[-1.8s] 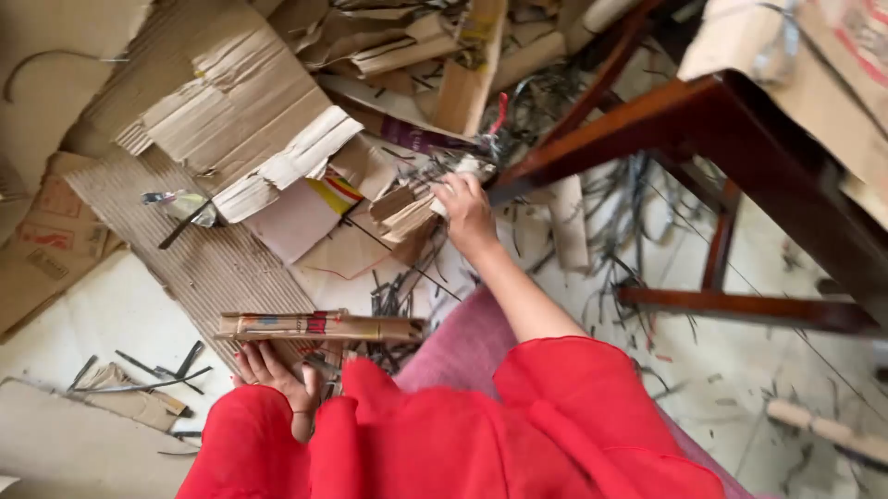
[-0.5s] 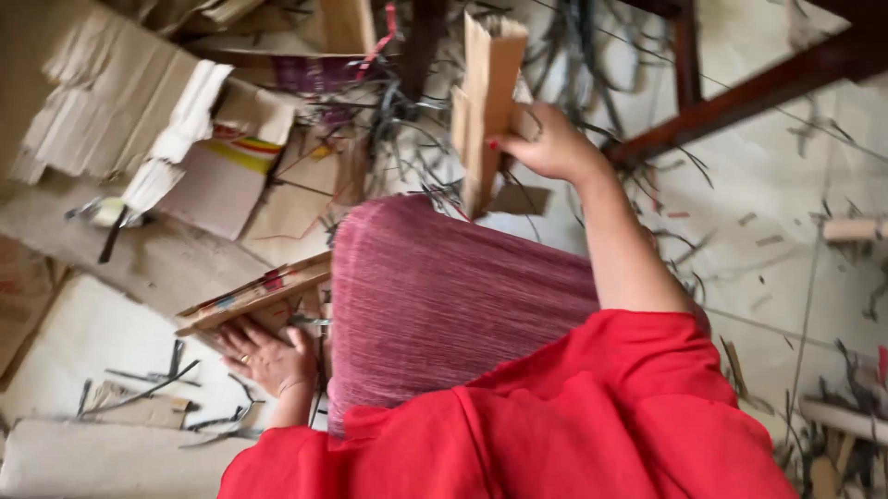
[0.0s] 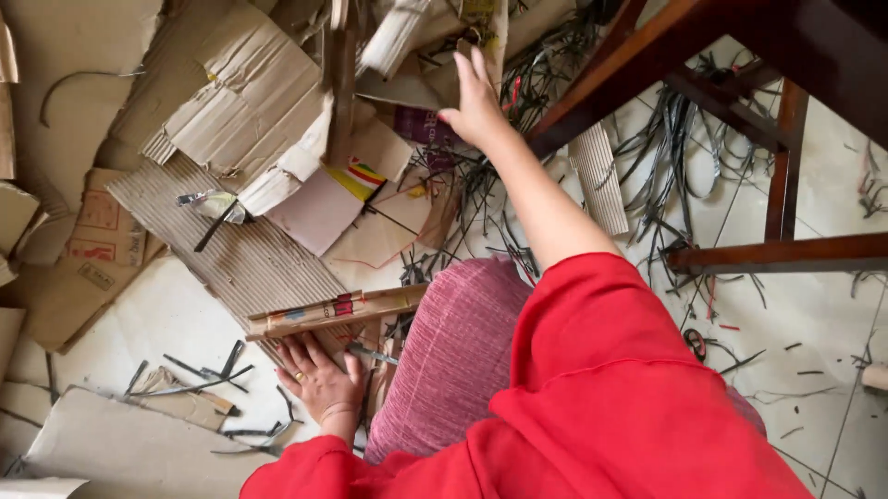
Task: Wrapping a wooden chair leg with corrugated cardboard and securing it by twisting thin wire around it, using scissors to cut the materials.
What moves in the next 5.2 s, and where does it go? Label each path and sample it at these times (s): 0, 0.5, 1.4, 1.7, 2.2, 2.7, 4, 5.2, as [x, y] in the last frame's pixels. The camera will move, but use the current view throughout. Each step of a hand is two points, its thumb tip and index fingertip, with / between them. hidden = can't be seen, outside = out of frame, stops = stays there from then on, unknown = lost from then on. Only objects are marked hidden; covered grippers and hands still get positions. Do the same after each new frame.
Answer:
tangled bundle of black wire strips: [479, 173] [479, 173] [703, 281] [768, 328] [832, 334] [763, 318] [643, 241] [611, 236]
bunch of long black wire strips: [673, 146] [673, 146] [673, 146] [673, 146] [673, 146] [673, 146] [673, 146] [617, 162]
left hand: [349, 354]/[303, 333] [351, 354]/[306, 332] [356, 338]/[330, 314] [511, 241]/[523, 206] [600, 245]/[593, 243] [670, 270]/[676, 276] [596, 242]/[576, 240] [581, 266]/[561, 263]
right hand: [440, 114]/[457, 51] [462, 201]/[461, 164] [664, 285]/[673, 276] [697, 310]/[713, 307] [787, 326]/[799, 335] [677, 313]/[684, 301] [607, 241]/[604, 238] [599, 174]/[612, 173]

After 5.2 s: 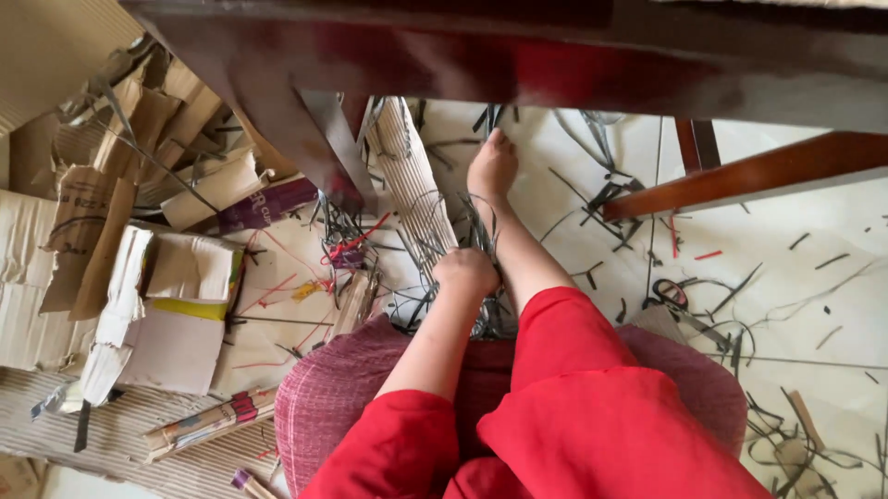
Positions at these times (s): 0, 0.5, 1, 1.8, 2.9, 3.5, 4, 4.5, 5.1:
tangled bundle of black wire strips: [458, 263] [463, 256] [500, 230] [115, 399] [82, 422] [130, 359] [98, 416] [116, 439] [116, 439]
bunch of long black wire strips: [493, 122] [554, 133] [553, 167] hidden hidden hidden hidden hidden hidden
left hand: [485, 270]/[470, 268] [489, 239]/[466, 248] [472, 252]/[477, 253] outside [327, 265]/[318, 276] [330, 316]/[324, 288] [178, 425]/[181, 405] [216, 498]/[156, 485] [238, 172]/[231, 153]
right hand: [482, 142]/[494, 137] [531, 235]/[531, 233] [503, 342]/[497, 323] [529, 322]/[525, 316] [516, 331]/[509, 324] [520, 330]/[513, 322] [524, 317]/[519, 310] [509, 338]/[503, 329] [486, 336]/[478, 332]

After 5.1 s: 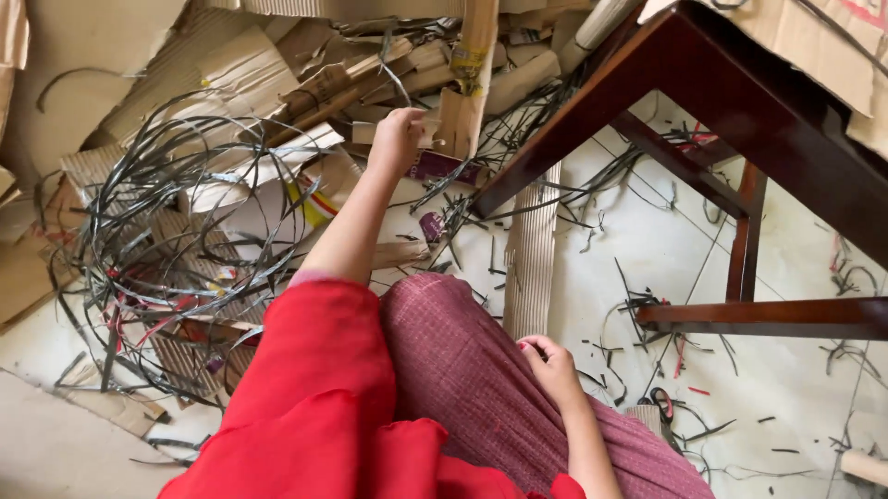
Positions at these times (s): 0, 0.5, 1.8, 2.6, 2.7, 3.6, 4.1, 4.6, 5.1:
black and red scissors: [660, 405] [660, 405] hidden [577, 343] [580, 346] [633, 392] [637, 391] [642, 398] [642, 390]
single curved black wire strip: [393, 76] [611, 282] [609, 296] [603, 284] [602, 278] [638, 254] [666, 305] [671, 317] [673, 332]
left hand: [420, 129]/[426, 115] [553, 324]/[594, 345] [574, 280]/[574, 278] [575, 276]/[582, 269] [586, 275]/[583, 262] [613, 271]/[625, 242] [618, 311]/[641, 283] [611, 326]/[641, 298] [617, 344]/[647, 320]
right hand: [522, 345]/[515, 340] [600, 327]/[566, 326] [659, 346]/[659, 339] [582, 340]/[572, 347] [602, 349]/[589, 351] [626, 407]/[618, 410] [665, 446]/[601, 403] [675, 453]/[617, 418] [682, 455]/[612, 411]

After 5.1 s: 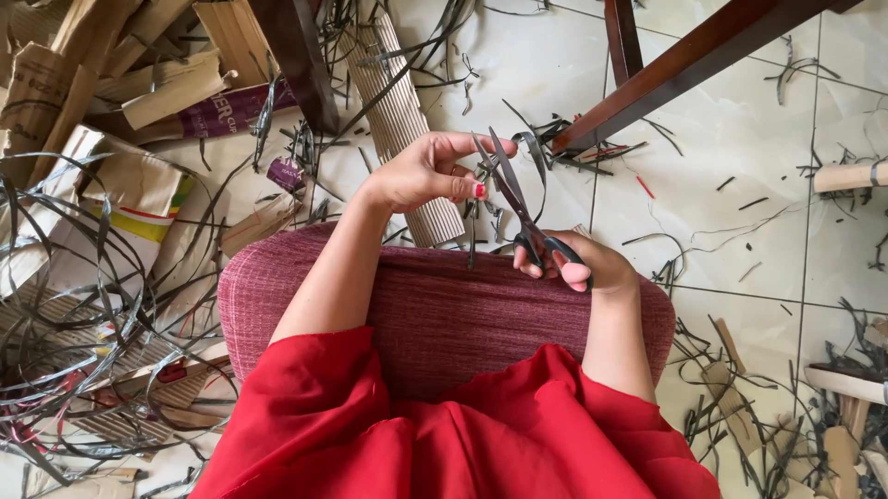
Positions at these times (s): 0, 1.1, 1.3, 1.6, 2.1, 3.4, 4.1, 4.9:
corrugated cardboard strip: [398, 125] [398, 125] [398, 125] [398, 125] [398, 125] [421, 177] [458, 123] [657, 202]
black and red scissors: [527, 226] [520, 244] [517, 243] [519, 241] [522, 235] [518, 215] stops
single curved black wire strip: [534, 147] [530, 112] [526, 111] [519, 96] [526, 124] [492, 68] [480, 43] [475, 82]
left hand: [482, 192]/[505, 148] [474, 190]/[499, 128] [473, 190]/[498, 127] [475, 179]/[482, 111] [477, 197]/[491, 135] [455, 125]/[442, 72] [433, 115]/[418, 66] [430, 134]/[421, 88]
right hand: [579, 273]/[520, 260] [554, 294]/[520, 279] [552, 292]/[519, 279] [544, 290]/[523, 281] [546, 264]/[533, 277] [451, 217]/[478, 231] [544, 162]/[540, 162] [768, 229]/[748, 221]

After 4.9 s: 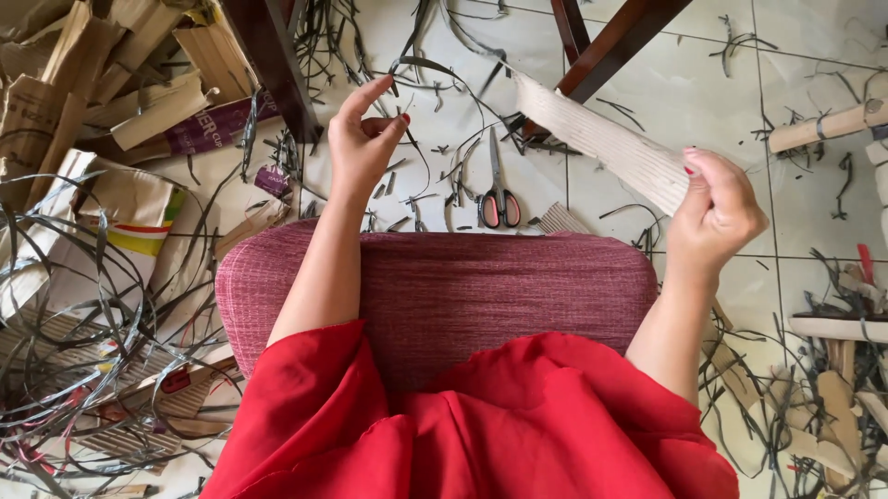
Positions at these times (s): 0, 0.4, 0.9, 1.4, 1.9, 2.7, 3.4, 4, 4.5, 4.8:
corrugated cardboard strip: [604, 141] [531, 195] [525, 118] [581, 135] [587, 127] [525, 94] [449, 74] [594, 131] [575, 86] [433, 78]
single curved black wire strip: [437, 68] [412, 84] [417, 83] [419, 88] [431, 81] [428, 84] [403, 90] [430, 109] [450, 120] [372, 127]
left hand: [402, 120]/[389, 78] [399, 120]/[385, 79] [401, 123]/[387, 78] [400, 122]/[386, 78] [403, 126]/[391, 81] [396, 125]/[387, 85] [386, 125]/[376, 89] [399, 134]/[397, 101] [405, 138]/[409, 114] [332, 138]/[343, 128]
right hand: [709, 161]/[690, 156] [613, 187]/[591, 192] [587, 146]/[573, 143] [701, 145]/[674, 138] [692, 144]/[680, 128] [619, 105]/[602, 92] [532, 115]/[525, 90] [730, 134]/[704, 118] [711, 84]/[677, 74] [531, 41]/[497, 40]

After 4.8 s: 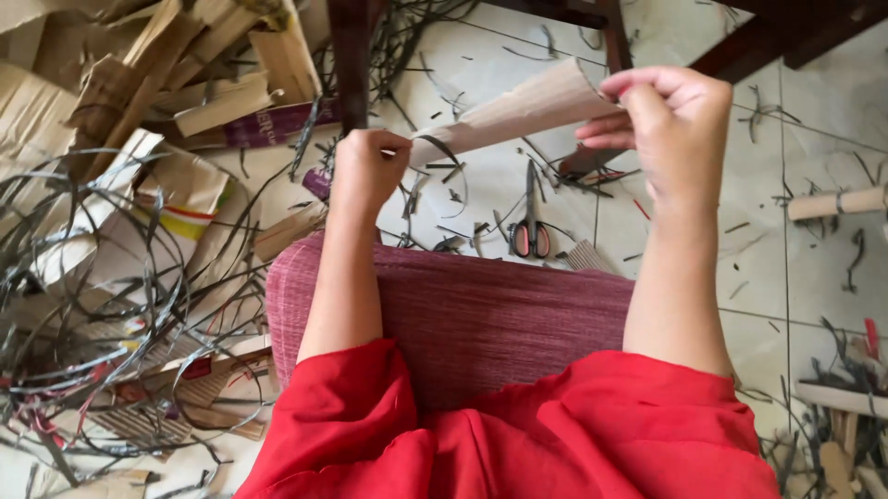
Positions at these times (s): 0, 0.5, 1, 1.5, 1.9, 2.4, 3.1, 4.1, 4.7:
corrugated cardboard strip: [513, 111] [470, 76] [554, 138] [535, 135] [530, 135] [530, 130] [524, 131] [538, 126] [529, 138]
black and red scissors: [530, 219] [530, 219] [530, 219] [526, 220] [580, 233] [530, 231] [572, 237] [549, 254] [549, 254]
single curved black wire strip: [438, 147] [404, 120] [478, 162] [473, 153] [470, 151] [469, 151] [468, 148] [474, 142] [472, 153]
small clump of wire offcuts: hidden hidden hidden [621, 167] [621, 167] [621, 167] [621, 167] [579, 172] [580, 253]
left hand: [400, 152]/[411, 144] [405, 134]/[396, 105] [494, 176]/[481, 181] [493, 167]/[482, 165] [490, 164]/[483, 158] [487, 163]/[484, 155] [484, 163]/[484, 155] [491, 155]/[487, 150] [490, 165]/[481, 165]
right hand: [628, 93]/[595, 88] [555, 48]/[520, 49] [673, 81]/[633, 86] [514, 234]/[543, 227] [566, 266]/[577, 244] [534, 249]/[534, 234] [580, 257]/[576, 247] [533, 189]/[538, 190] [549, 269]/[553, 262]

